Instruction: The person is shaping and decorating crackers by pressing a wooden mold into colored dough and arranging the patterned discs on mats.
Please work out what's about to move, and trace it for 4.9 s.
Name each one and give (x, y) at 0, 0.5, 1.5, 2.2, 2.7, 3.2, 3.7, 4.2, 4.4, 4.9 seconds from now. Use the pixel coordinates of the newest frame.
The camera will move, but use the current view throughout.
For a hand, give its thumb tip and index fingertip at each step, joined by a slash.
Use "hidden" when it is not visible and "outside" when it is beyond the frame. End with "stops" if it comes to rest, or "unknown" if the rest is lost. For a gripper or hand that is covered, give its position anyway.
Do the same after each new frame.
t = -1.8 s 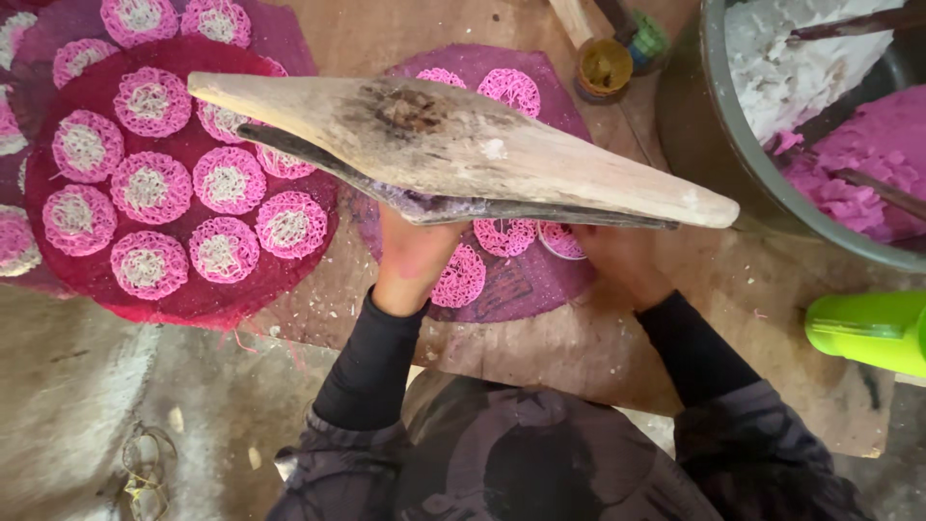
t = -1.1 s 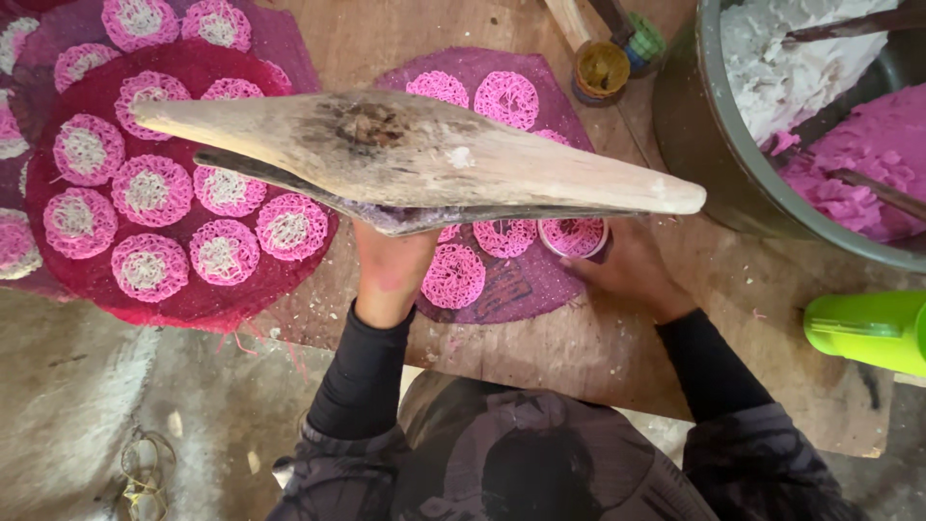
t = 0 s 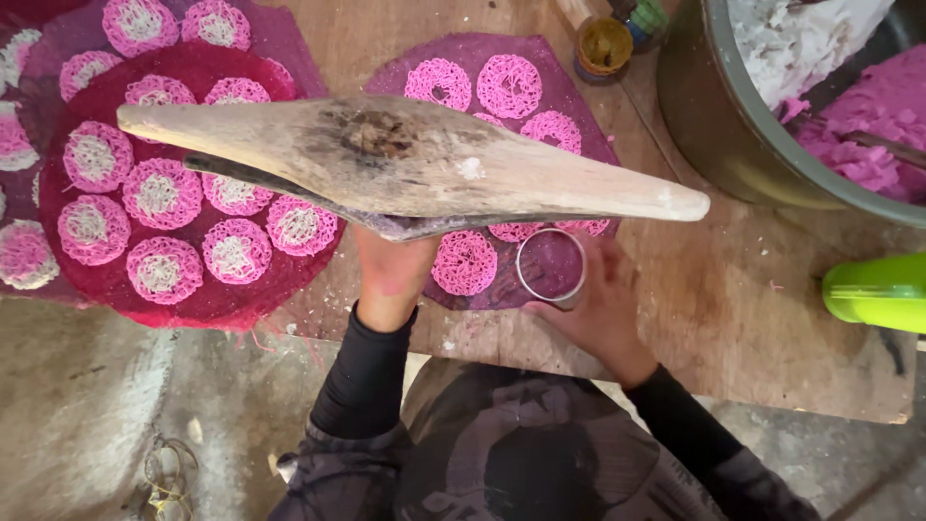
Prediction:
large weathered wooden press handle with plunger: (402, 152) (447, 177) (591, 231) (568, 245) (591, 235) (617, 245) (642, 228) (658, 214) (625, 199) (692, 204)
dark weathered wooden press handle with dough barrel: (398, 227) (429, 241) (551, 266) (535, 276) (545, 251) (564, 256) (584, 221) (595, 207) (569, 224) (582, 235)
left hand: (454, 198)/(426, 166) (488, 225)/(462, 181) (386, 164)/(475, 160) (400, 162)/(445, 204) (440, 162)/(471, 193) (556, 207)/(568, 213) (569, 251)/(575, 240) (551, 245)/(558, 234) (610, 250)/(616, 155) (604, 270)/(587, 211)
right hand: (529, 308)/(582, 232) (585, 299)/(623, 215) (664, 257)/(657, 301) (625, 274)/(650, 307) (646, 264)/(668, 272) (658, 291)/(671, 294) (677, 281)/(673, 267) (692, 269)/(688, 269) (678, 273)/(676, 254) (675, 130)/(700, 56)

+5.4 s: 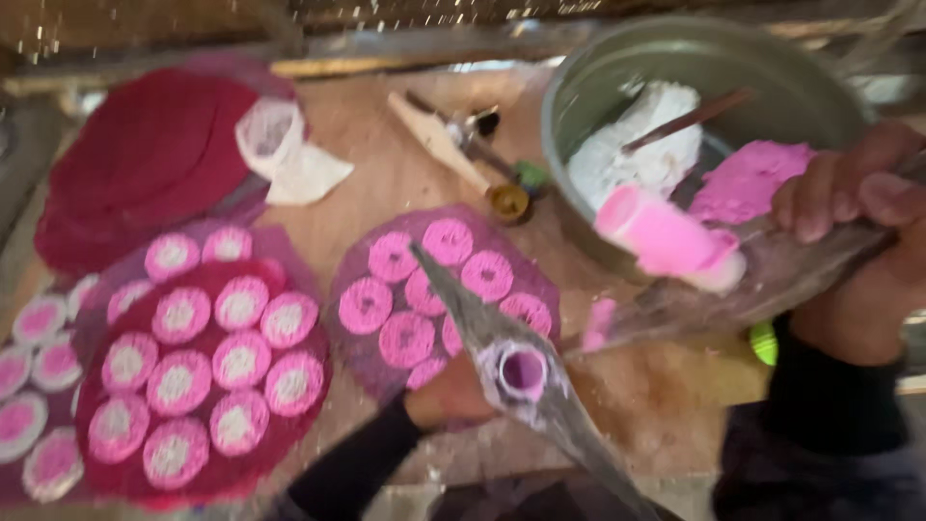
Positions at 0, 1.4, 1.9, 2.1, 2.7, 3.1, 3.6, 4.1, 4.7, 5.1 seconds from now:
large weathered wooden press handle with plunger: (738, 278) (253, 354) (266, 339) (243, 356) (375, 306) (408, 282) (424, 277) (437, 254) (440, 221) (410, 232)
dark weathered wooden press handle with dough barrel: (521, 373) (297, 471) (302, 450) (270, 478) (401, 422) (436, 383) (465, 367) (489, 316) (488, 279) (465, 271)
wooden spatula for pink dough: (712, 261) (712, 261) (712, 261) (712, 261) (778, 265) (843, 279) (810, 274) (792, 279) (622, 340) (611, 306)
scoop of pink dough: hidden hidden hidden hidden hidden hidden hidden (656, 264) (512, 277) (477, 262)
left hand: (535, 407)/(542, 363) (321, 404)/(287, 385) (319, 402)/(275, 381) (289, 423)/(256, 393) (345, 376)/(346, 341) (420, 332)/(381, 305) (466, 317)/(418, 294) (495, 285)/(449, 262) (488, 253)/(469, 232) (508, 265)/(470, 235)
right hand: (861, 202)/(899, 173) (437, 302)/(422, 303) (448, 289)/(445, 283) (584, 232)/(576, 219) (752, 273)/(753, 271) (810, 298)/(801, 281) (739, 297)/(740, 287) (777, 299)/(773, 289) (631, 342)/(609, 297) (620, 330)/(639, 305)

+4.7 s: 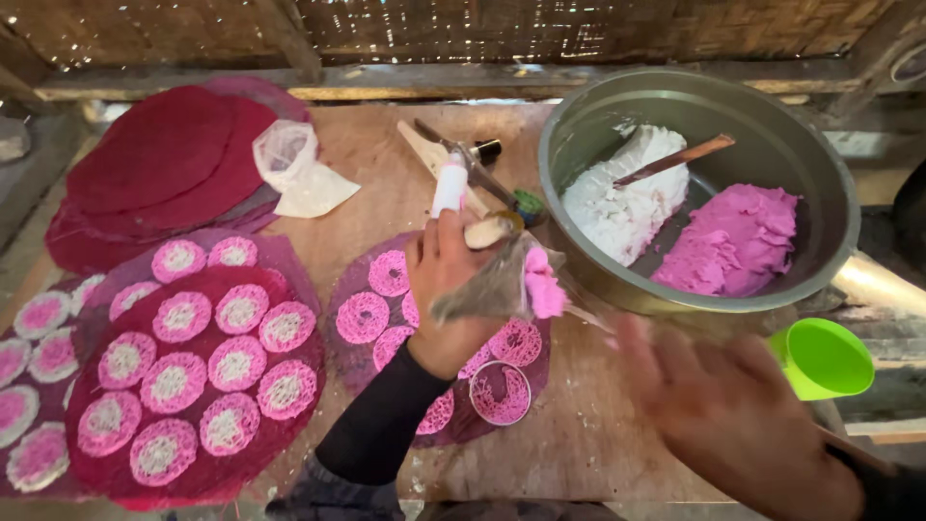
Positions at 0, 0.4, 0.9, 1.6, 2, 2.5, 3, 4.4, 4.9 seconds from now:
large weathered wooden press handle with plunger: (470, 220) (443, 228) (399, 200) (530, 373) (652, 361) (567, 389) (614, 354) (542, 377) (611, 358)
dark weathered wooden press handle with dough barrel: (514, 282) (494, 272) (434, 251) (400, 316) (454, 337) (535, 441) (548, 380) (526, 410) (571, 390)
wooden spatula for pink dough: (651, 355) (636, 321) (713, 332) (810, 272) (810, 272) (810, 272) hidden hidden hidden
scoop of pink dough: (541, 282) (507, 264) (435, 247) (390, 305) (454, 337) hidden hidden hidden hidden
left hand: (515, 256)/(498, 233) (538, 270)/(501, 237) (401, 237)/(438, 220) (501, 315)/(494, 305) (483, 345)/(467, 305) (562, 463)/(547, 429) (409, 314)/(460, 254) (415, 319)/(434, 341) (538, 421)/(556, 382)
right hand: (658, 358)/(639, 310) (643, 344)/(665, 320) (728, 350)/(717, 340) (592, 340)/(600, 313) (667, 347)/(607, 324) (565, 454)/(570, 349) (687, 400)/(671, 400) (600, 400)/(634, 442) (678, 404)/(663, 406)

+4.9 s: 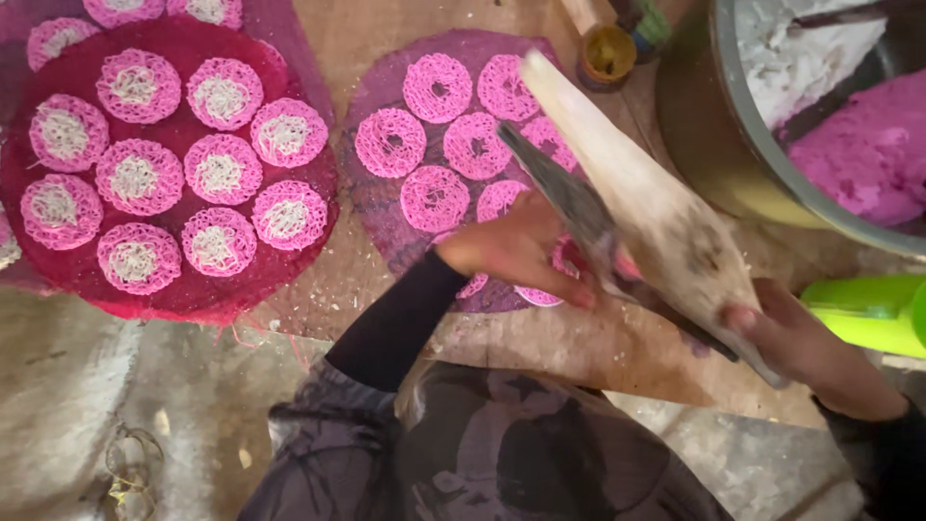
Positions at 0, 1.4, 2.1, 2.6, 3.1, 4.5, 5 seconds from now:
large weathered wooden press handle with plunger: (673, 239) (587, 145) (580, 130) (565, 125) (546, 128) outside outside
dark weathered wooden press handle with dough barrel: (608, 260) (547, 211) (541, 202) (536, 202) (521, 202) outside outside
white ring mold: (543, 282) (543, 282) (543, 282) (554, 272) (554, 274) (644, 285) (644, 285)
pale wooden press handle with screws and plunger: (582, 14) (582, 14) (582, 14) (582, 14) (582, 14) (582, 14) outside
brown wooden press handle with metal barrel: outside outside outside outside outside outside (553, 154)
left hand: (586, 308)/(613, 261) (574, 221)/(556, 158) (571, 211)/(551, 150) (561, 208)/(545, 154) (547, 211)/(533, 154) (287, 317)/(274, 308) (307, 261)/(276, 209)
right hand: (741, 317)/(705, 303) (569, 290)/(580, 240) (584, 279)/(585, 246) (549, 317)/(559, 228) (548, 312)/(556, 232) outside outside

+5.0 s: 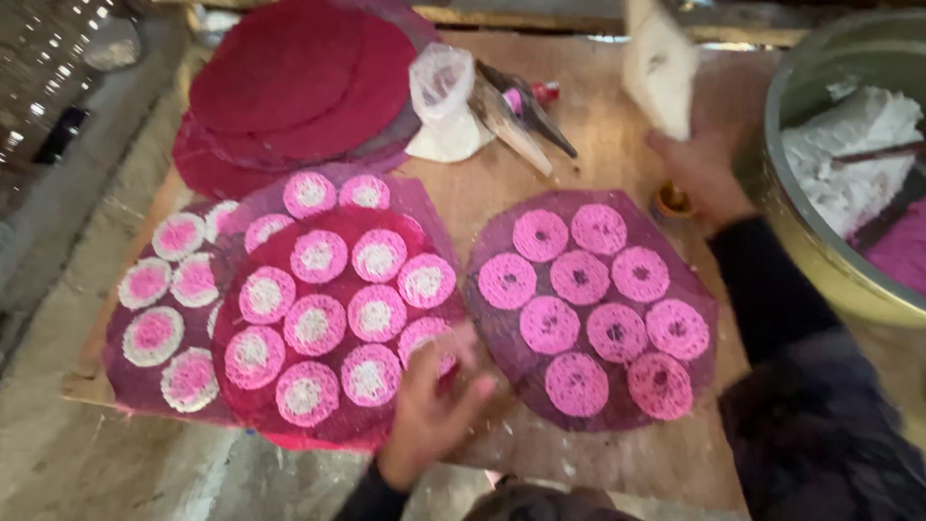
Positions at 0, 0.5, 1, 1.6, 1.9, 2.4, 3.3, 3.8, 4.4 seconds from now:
pale wooden press handle with screws and plunger: (661, 65) (720, 366) (648, 366) (624, 353) (629, 334) (587, 292) (545, 244) (521, 237) (587, 220)
brown wooden press handle with metal barrel: (683, 280) (638, 359) (603, 375) (588, 368) (582, 354) (565, 323) (531, 280) (513, 274) (570, 260)
left hand: (492, 380)/(470, 337) (470, 217)/(557, 182) (487, 263)/(519, 299) (468, 270)/(492, 300) (419, 256)/(462, 295) (406, 259)/(438, 286) (356, 241)/(398, 254) (357, 239)/(381, 255) (392, 219)/(429, 231)
right hand: (640, 136)/(652, 136) (757, 447)/(737, 402) (695, 385)/(712, 418) (661, 375)/(696, 405) (690, 357)/(697, 373) (644, 298)/(665, 308) (605, 242)/(626, 258) (570, 236)/(615, 252) (637, 221)/(666, 248)

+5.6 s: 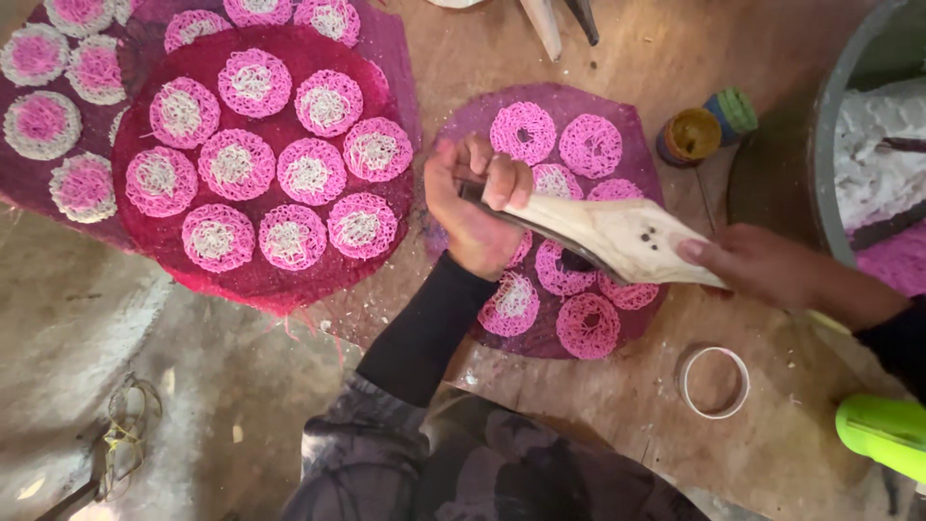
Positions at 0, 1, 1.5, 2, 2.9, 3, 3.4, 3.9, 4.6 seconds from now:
pale wooden press handle with screws and plunger: (634, 239) (643, 255) (655, 239) (596, 310) outside outside (741, 305) (595, 211) (549, 195)
brown wooden press handle with metal barrel: (590, 259) (587, 257) (597, 235) (521, 330) (572, 370) (586, 383) (594, 481) (522, 367) (499, 333)
wooden spatula for white dough: (904, 145) (904, 145) (904, 145) (904, 145) (904, 145) (904, 145) (904, 145) (864, 159) (887, 162)
left hand: (438, 139)/(470, 167) (557, 210)/(561, 189) (585, 268)/(577, 258) (629, 348)/(651, 297) (551, 407)/(527, 373) (591, 432)/(590, 381) (693, 430)/(701, 406) (551, 291)/(536, 237) (500, 266)/(483, 226)
right hand: (683, 248)/(724, 292) (690, 275)/(703, 285) (699, 269)/(705, 273) (684, 346)/(692, 315) outside outside (786, 265)/(753, 251) outside outside

